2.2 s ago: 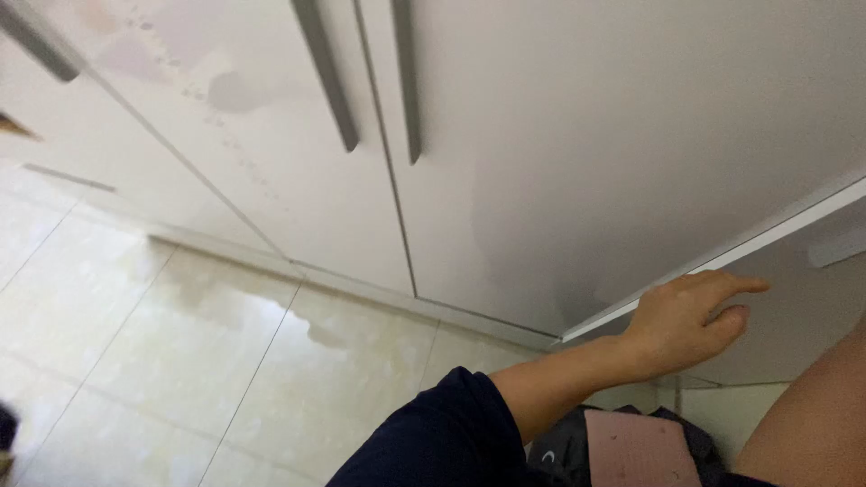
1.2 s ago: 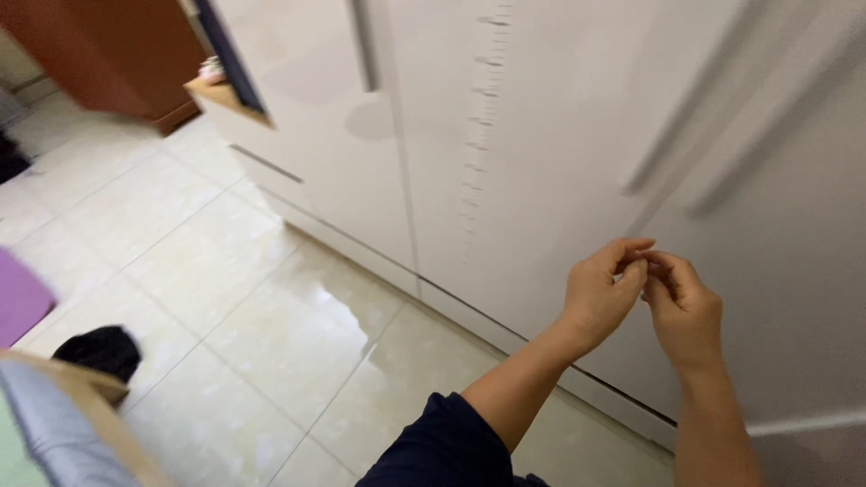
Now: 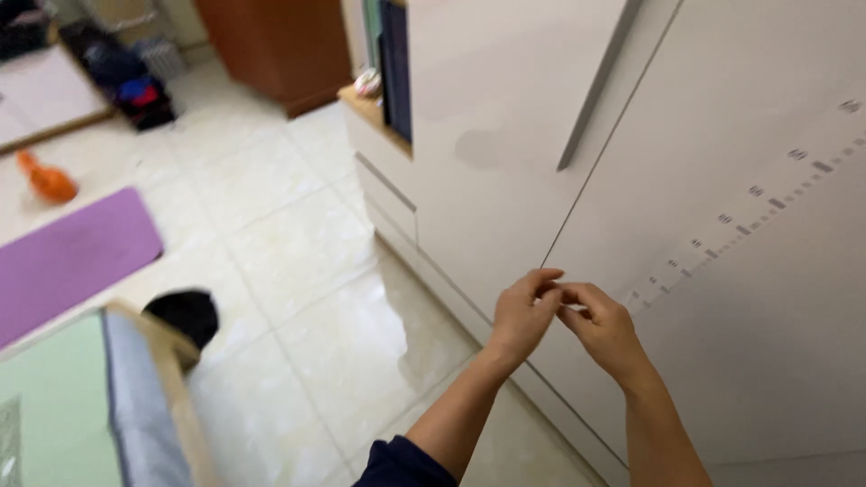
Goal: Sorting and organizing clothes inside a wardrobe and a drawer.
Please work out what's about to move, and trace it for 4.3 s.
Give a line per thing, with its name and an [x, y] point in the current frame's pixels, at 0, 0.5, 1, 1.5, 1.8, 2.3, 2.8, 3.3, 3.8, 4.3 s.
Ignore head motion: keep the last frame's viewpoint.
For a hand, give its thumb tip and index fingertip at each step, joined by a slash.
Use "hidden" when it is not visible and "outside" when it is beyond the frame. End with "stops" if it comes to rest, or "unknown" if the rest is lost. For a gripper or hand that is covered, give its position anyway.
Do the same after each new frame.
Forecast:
white wardrobe door with long gray handle: [501, 115] [501, 115] outside [466, 25] outside outside outside stops
left hand: [559, 294]/[562, 276] [602, 81]/[608, 34] outside outside [419, 72]/[399, 47] [345, 99]/[337, 70] [290, 72]/[281, 53] [338, 51]/[320, 26] [419, 32]/[417, 7] outside
right hand: [559, 306]/[554, 296] [589, 118]/[633, 87] [608, 77]/[623, 57] [565, 106]/[579, 103] [435, 144]/[456, 138] [305, 195]/[319, 181] [395, 114]/[402, 81] outside outside outside

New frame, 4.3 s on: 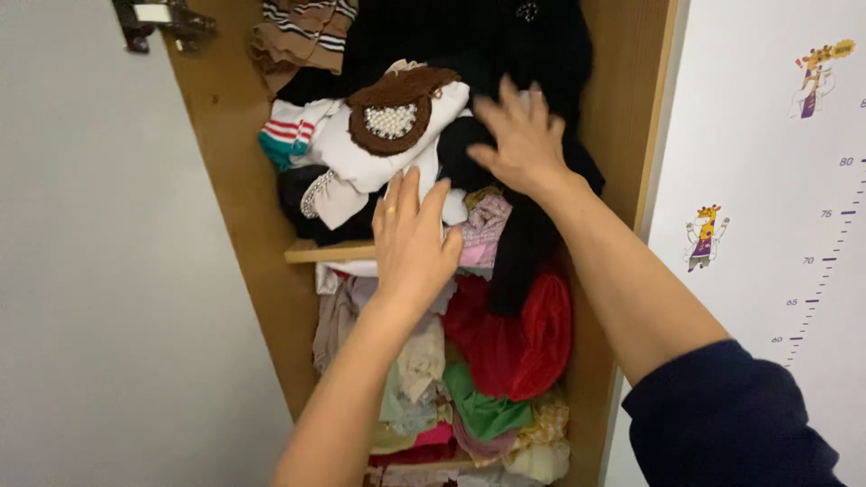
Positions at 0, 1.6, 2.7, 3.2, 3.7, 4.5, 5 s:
tan ruffled garment with striped trim: [304, 37] [281, 40] hidden hidden hidden [301, 17] [301, 17]
left hand: [455, 229]/[440, 182] [455, 161]/[425, 98] [331, 46]/[294, 35] [275, 38]/[294, 47] [390, 99]/[369, 81] [369, 99]/[342, 59] [364, 99]/[338, 61]
right hand: [472, 153]/[477, 108] [333, 73]/[319, 16] outside [355, 24]/[356, 11] [355, 38]/[349, 12] [422, 14]/outside [403, 31]/[402, 5]

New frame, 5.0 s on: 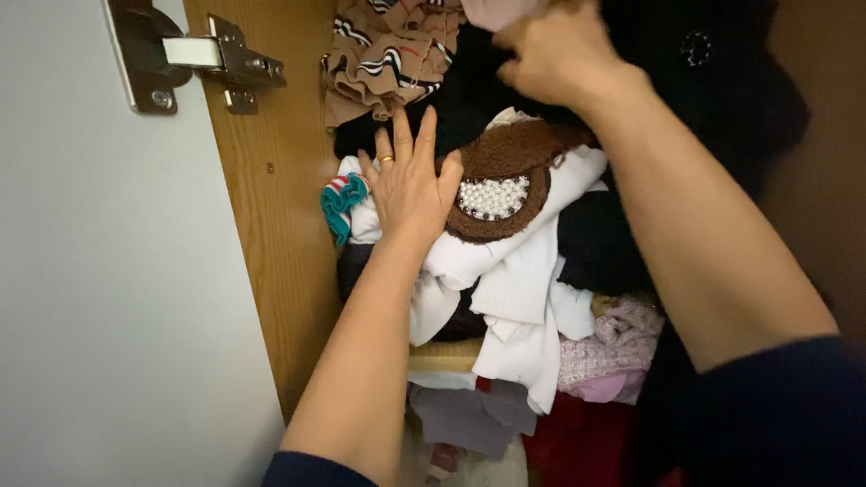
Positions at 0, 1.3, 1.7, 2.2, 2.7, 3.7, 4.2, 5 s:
black long-sleeved garment: [670, 372] [670, 372] [703, 377] hidden hidden hidden hidden [739, 314]
shiny red garment: [582, 444] [582, 444] [582, 444] [582, 444] [582, 444] [607, 417] [655, 450] [609, 438]
left hand: [456, 157]/[428, 111] [494, 462]/[488, 435] outside outside outside outside/[540, 463] [523, 436]/[512, 392] [505, 429]/[488, 359]
right hand: [508, 74]/[506, 44] [708, 463]/[714, 446] [697, 451]/[696, 401] unknown

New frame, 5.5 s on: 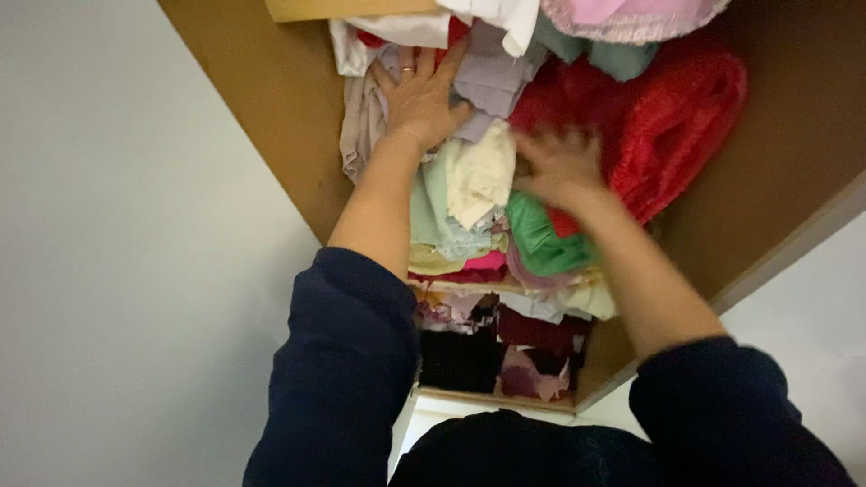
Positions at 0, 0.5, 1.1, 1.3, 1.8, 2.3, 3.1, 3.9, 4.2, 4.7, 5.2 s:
white wardrobe door with long gray handle: [129, 257] [129, 257] [129, 257] [129, 257] [129, 257] [129, 257] outside outside outside [488, 477] [554, 423]
shiny red garment: [649, 129] [634, 139] [620, 145] [616, 181] [616, 181] hidden hidden hidden hidden hidden hidden
cream folded garment: [479, 173] [479, 144] [487, 168] [503, 212] [503, 212] hidden hidden hidden hidden hidden hidden
left hand: [467, 115]/[457, 44] [449, 163]/[462, 121] [461, 165]/[471, 129] [491, 214]/[488, 167] [509, 386]/[497, 363] [453, 477]/[447, 438] outside outside outside outside outside
right hand: [521, 175]/[522, 122] [542, 185]/[531, 131] [555, 224]/[541, 193] [556, 245]/[549, 215] [515, 387]/[505, 371] [452, 466]/[442, 450] outside outside outside outside outside

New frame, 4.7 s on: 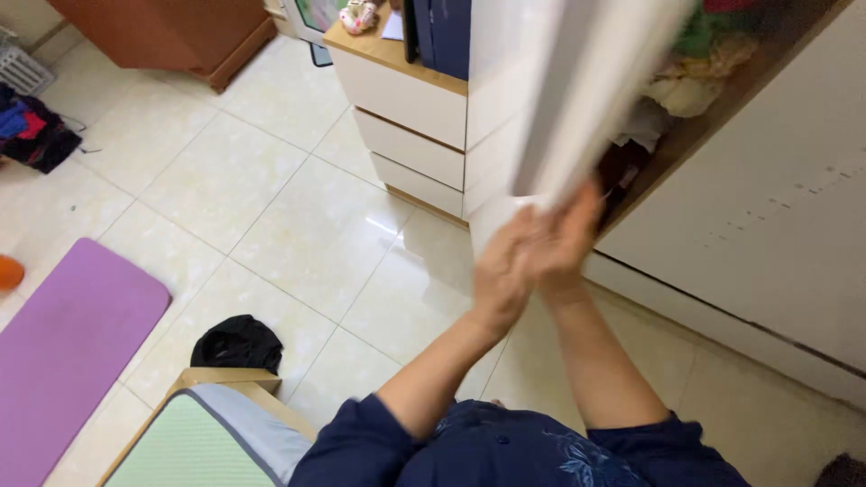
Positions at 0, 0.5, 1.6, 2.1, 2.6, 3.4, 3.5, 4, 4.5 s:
white wardrobe door with long gray handle: [562, 95] [617, 96] hidden hidden [471, 87] hidden hidden hidden hidden
left hand: [525, 247]/[529, 214] [594, 278]/[609, 243] [392, 182]/[407, 165] [390, 154]/[402, 138] [391, 128]/[401, 114] [165, 107]/[166, 96] [144, 106]/[145, 98] [62, 81]/[63, 78] outside
right hand: [545, 207]/[585, 167] [691, 194]/[753, 163] unknown

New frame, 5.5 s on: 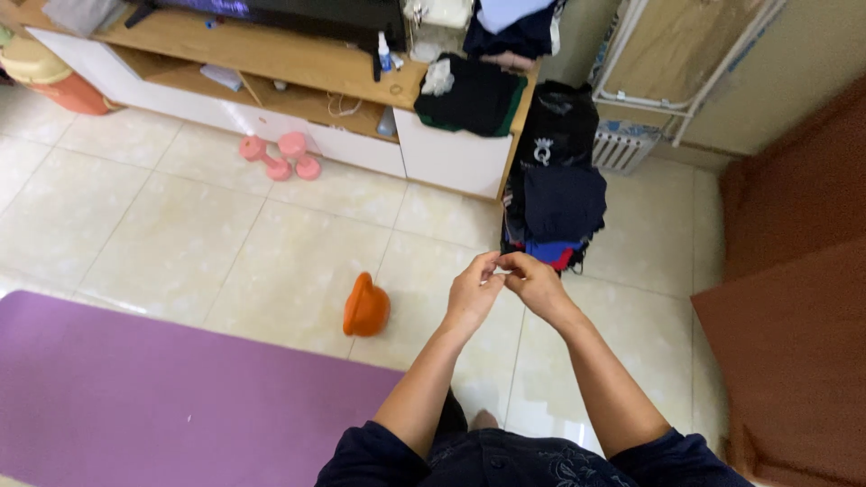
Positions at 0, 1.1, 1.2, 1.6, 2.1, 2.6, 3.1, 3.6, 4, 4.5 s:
small white cabinet door: [453, 160] [453, 160] [453, 160] [453, 160] [453, 160] [453, 160] [472, 155] [467, 156] [465, 171] [488, 194]
left hand: [502, 275]/[498, 252] [492, 62]/[490, 56] [491, 57]/[489, 53] [467, 96]/[461, 94] [444, 161]/[442, 159] [442, 195]/[440, 190] [429, 125]/[423, 113] [426, 131]/[427, 125] [431, 167]/[428, 158] [467, 210]/[467, 197]
right hand: [505, 278]/[502, 262] [500, 71]/[499, 67] [501, 67]/[501, 63] [477, 99]/[481, 77] [467, 133]/[463, 101] [476, 130]/[468, 98] [479, 123]/[472, 93] [476, 125]/[469, 94] stops

